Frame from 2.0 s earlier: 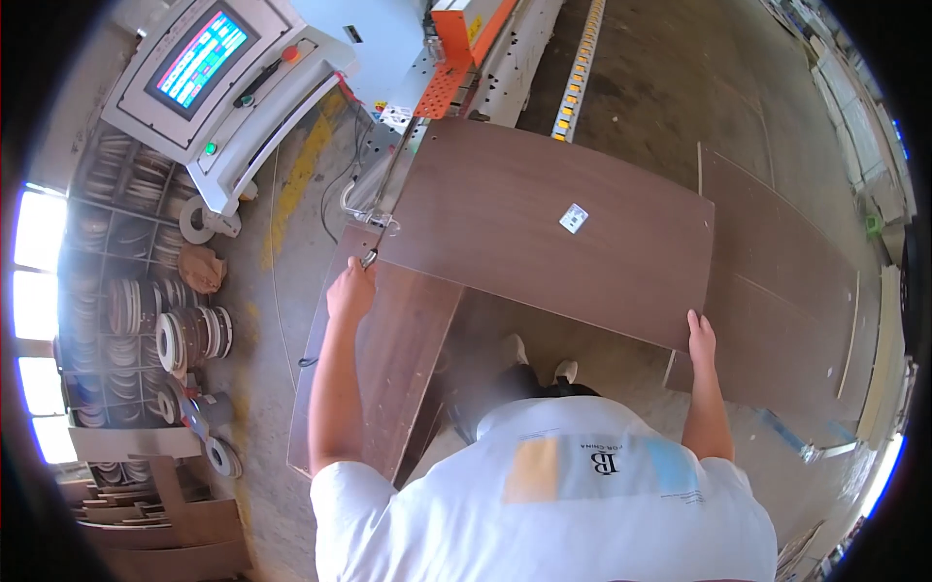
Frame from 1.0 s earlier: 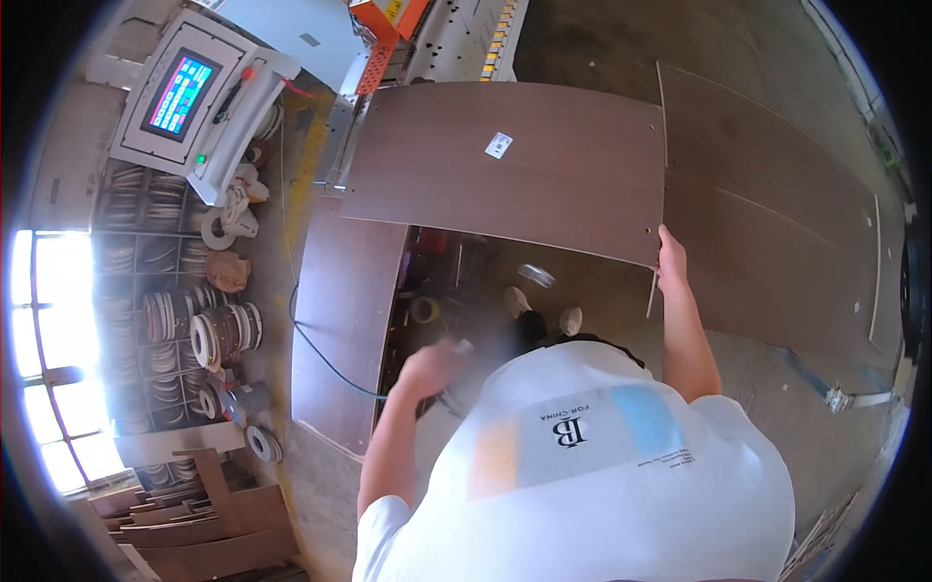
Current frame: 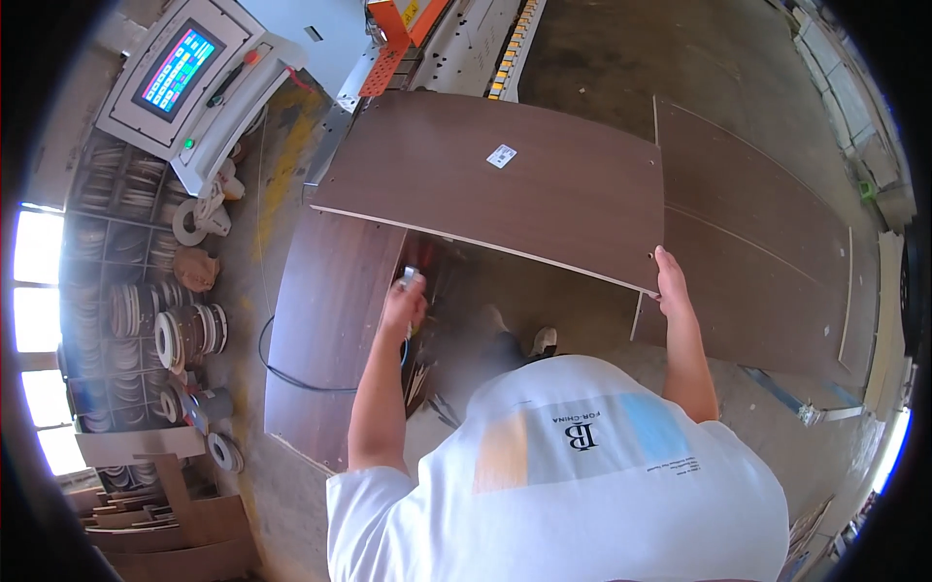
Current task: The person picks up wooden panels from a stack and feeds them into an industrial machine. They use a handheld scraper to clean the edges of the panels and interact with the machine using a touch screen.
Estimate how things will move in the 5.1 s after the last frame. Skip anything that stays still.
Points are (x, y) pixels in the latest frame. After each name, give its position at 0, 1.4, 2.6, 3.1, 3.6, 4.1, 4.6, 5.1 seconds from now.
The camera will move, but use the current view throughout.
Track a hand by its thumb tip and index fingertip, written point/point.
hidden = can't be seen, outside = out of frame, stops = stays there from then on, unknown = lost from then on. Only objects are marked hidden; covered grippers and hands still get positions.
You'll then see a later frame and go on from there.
short brown wooden panel: (502, 178) (494, 184) (546, 19) (585, 45) (569, 46) (512, 58) (506, 55) (500, 65)
metal wand tool with hose: (409, 275) (205, 175) hidden (205, 180) stops
left hand: (421, 277)/(419, 293) (217, 173)/(217, 180) (396, 173)/(382, 164) (399, 164)/(389, 153) (402, 164)/(393, 152) stops
right hand: (660, 247)/(650, 254) (663, 278)/(653, 281) (621, 243)/(619, 248) (616, 243)/(614, 251) (619, 236)/(616, 236) stops

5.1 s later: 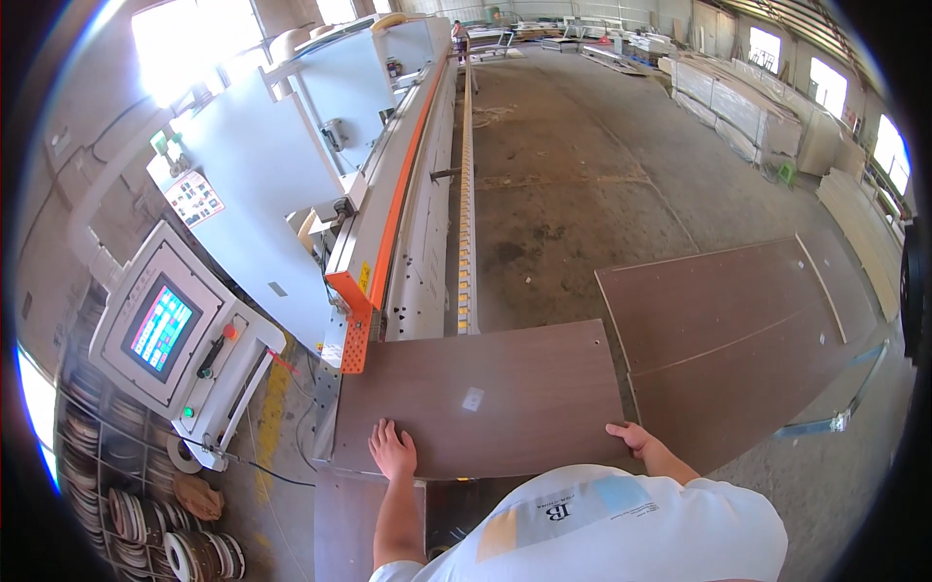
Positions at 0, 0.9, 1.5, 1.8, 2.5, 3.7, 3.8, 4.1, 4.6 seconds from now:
short brown wooden panel: (482, 403) (480, 400) (481, 402) (479, 410) (484, 363) (465, 233) stops
left hand: (404, 433)/(392, 422) (404, 431)/(391, 420) (406, 430)/(392, 419) (434, 439)/(418, 425) (429, 377)/(416, 365) (665, 533)/(667, 526) (698, 555)/(701, 548) (759, 550)/(757, 547) (854, 466)/(851, 466)
right hand: (608, 427)/(605, 424) (615, 420)/(606, 427) (614, 415)/(602, 423) (615, 419)/(607, 425) (596, 360)/(598, 367) outside outside (725, 577)/(717, 577) (760, 577)/(754, 579)

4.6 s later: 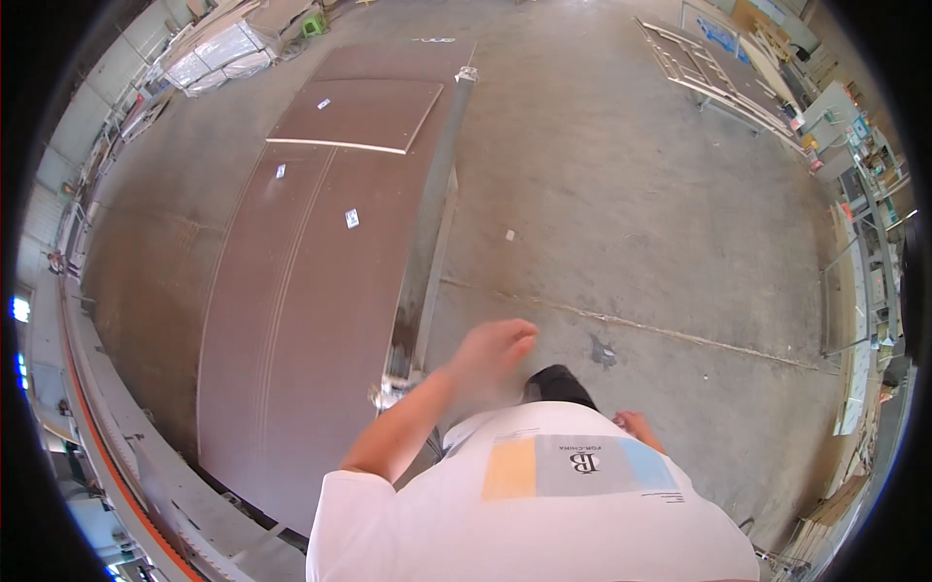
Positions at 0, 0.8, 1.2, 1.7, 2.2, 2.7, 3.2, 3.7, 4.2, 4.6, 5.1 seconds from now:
short brown wooden panel: (358, 113) (358, 113) (377, 106) (387, 94) (413, 91) (443, 32) (425, 136) (494, 453) outside outside outside
left hand: (529, 342)/(530, 331) (400, 163)/(389, 166) (416, 156)/(396, 155) (465, 121)/(447, 116) (421, 125)/(424, 133) (397, 75)/(402, 74) (493, 180)/(481, 180) (605, 436)/(576, 429) (578, 580)/outside outside outside
right hand: (613, 416)/(610, 419) (625, 172)/(624, 178) (564, 128)/(567, 136) (457, 111)/(467, 121) (499, 88)/(503, 95) (533, 5)/(527, 8) (536, 54)/(528, 70) (449, 202)/(441, 222) (362, 496)/(373, 497) (329, 531)/(343, 528) (283, 526)/(297, 527)

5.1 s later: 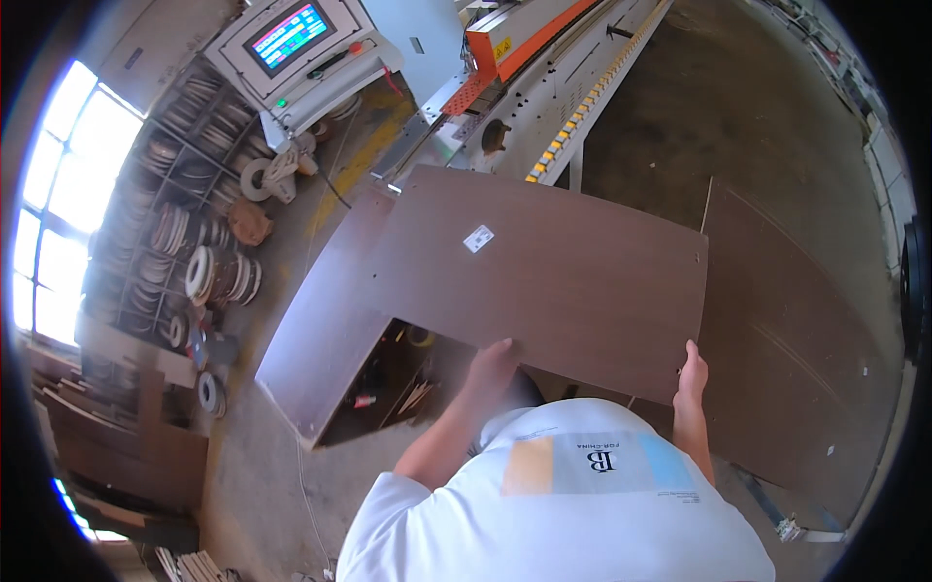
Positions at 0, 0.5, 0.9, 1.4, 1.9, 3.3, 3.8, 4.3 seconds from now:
short brown wooden panel: (542, 276) (512, 203) (513, 203) (513, 192) (547, 201) (539, 214) (542, 205) (515, 212)
metal wand tool with hose: (294, 143) (294, 143) (287, 135) (368, 215) (513, 325) (417, 355) (438, 284) (430, 283)
left hand: (507, 339)/(513, 331) (369, 195)/(365, 189) (299, 142)/(283, 139) (373, 218)/(360, 229) (502, 328)/(493, 322) (419, 363)/(409, 361) (442, 293)/(439, 307) (442, 294)/(440, 303)
right hand: (692, 340)/(678, 350) (672, 307)/(667, 315) (678, 321)/(671, 331) (666, 323)/(662, 334) (674, 325)/(655, 329) (663, 316)/(657, 326) (672, 315)/(664, 321) (656, 330)/(644, 333)

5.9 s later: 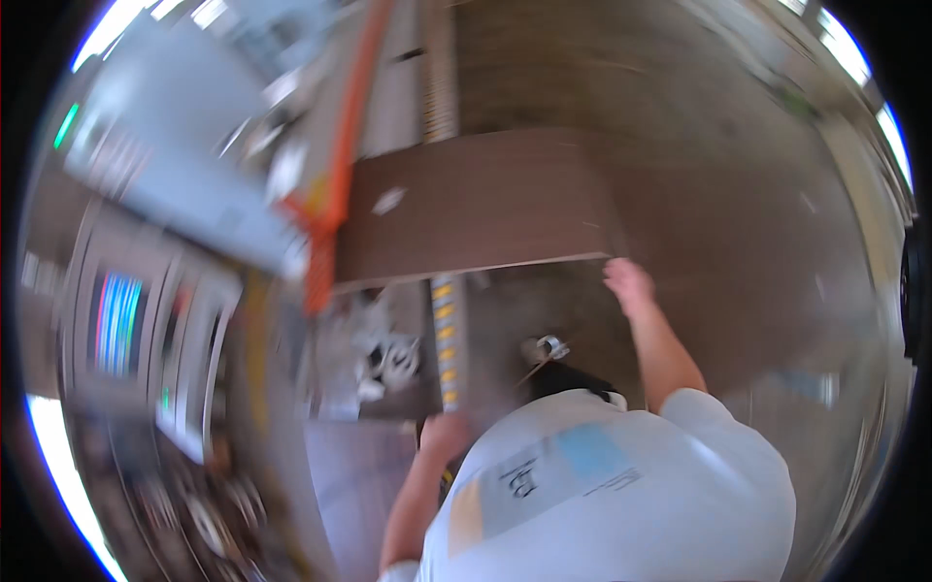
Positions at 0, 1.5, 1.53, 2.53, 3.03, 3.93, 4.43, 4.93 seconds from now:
short brown wooden panel: (473, 204) (473, 14) stops
long brown wooden panel: (728, 306) (728, 306) (728, 306) (728, 306) (728, 306) (728, 306) (726, 342) (742, 328)
metal wand tool with hose: (473, 415) (613, 421) (601, 422) (221, 415) (214, 426) stops
support rail with yellow rollers: (440, 116) (440, 116) (440, 116) (440, 116) (440, 116) (481, 189) (557, 173) (557, 173)
left hand: (482, 420)/(468, 417) (618, 430)/(606, 422) (604, 433)/(593, 426) (232, 411)/(231, 418) (245, 392)/(239, 395) (473, 366)/(444, 361) (617, 382)/(604, 379) (641, 377)/(633, 381)
right hand: (618, 264)/(614, 263) (650, 464)/(645, 470) (652, 462)/(646, 468) (608, 378)/(606, 389) (642, 449)/(645, 445) (685, 452)/(680, 456) (672, 441)/(667, 445) (711, 429)/(700, 430)

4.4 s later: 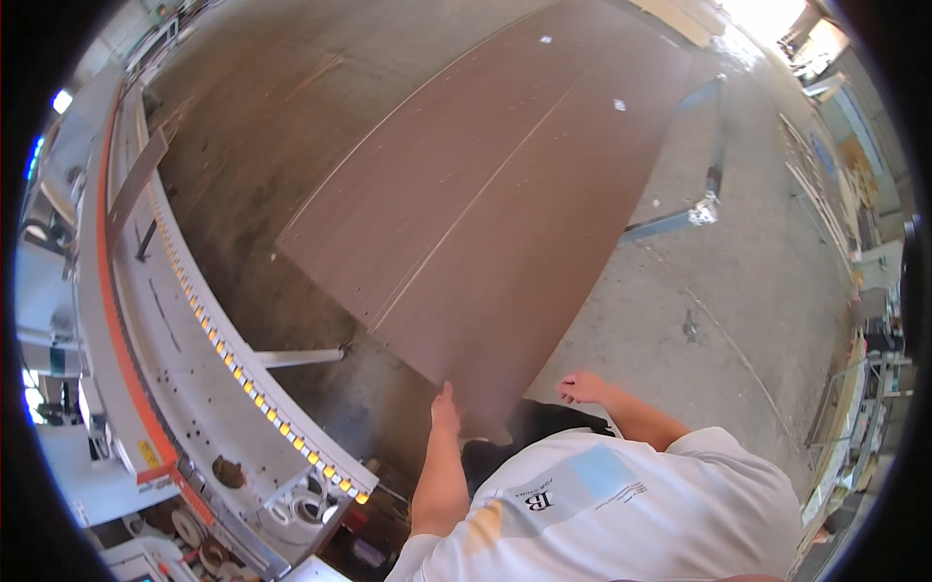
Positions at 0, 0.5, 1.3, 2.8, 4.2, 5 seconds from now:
long brown wooden panel: (539, 247) (530, 249) (425, 384) (385, 386) (301, 386) (314, 268)
left hand: (452, 385)/(445, 386) (439, 391)/(440, 395) (282, 518)/(289, 512) (339, 514)/(318, 517) (261, 491)/(251, 498) (329, 480)/(356, 476)
right hand: (561, 385)/(563, 389) (590, 347)/(583, 354) (489, 390)/(487, 395) (597, 244)/(603, 250) (494, 223)/(505, 218) (438, 165)/(430, 176)

